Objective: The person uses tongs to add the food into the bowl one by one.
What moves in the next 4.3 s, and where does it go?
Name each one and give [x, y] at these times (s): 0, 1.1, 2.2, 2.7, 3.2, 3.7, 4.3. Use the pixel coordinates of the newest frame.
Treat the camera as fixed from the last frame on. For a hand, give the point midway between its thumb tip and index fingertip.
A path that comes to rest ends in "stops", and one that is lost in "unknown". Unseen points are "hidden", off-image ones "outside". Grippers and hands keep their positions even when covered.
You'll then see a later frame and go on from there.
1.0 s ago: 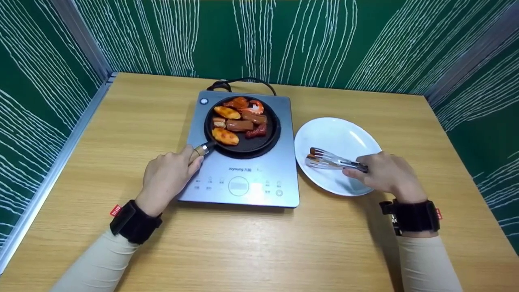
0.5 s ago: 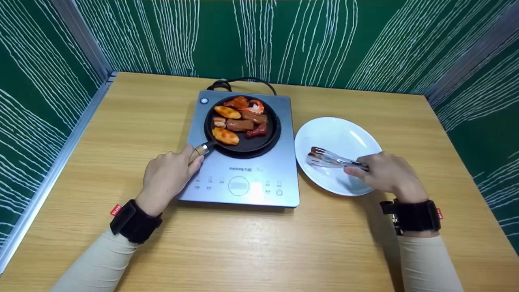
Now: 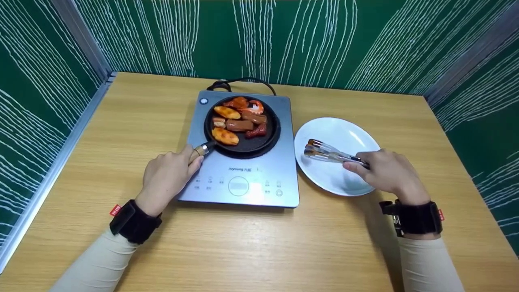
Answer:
metal tongs: [335, 154] [287, 134] [269, 138] [274, 138] [328, 134] [347, 139] [342, 145]
small orange food chunk: [313, 146] [261, 129] [245, 140] stops
right hand: [361, 168] [321, 144] [299, 143] [307, 146] [355, 150] [369, 149] [362, 153]

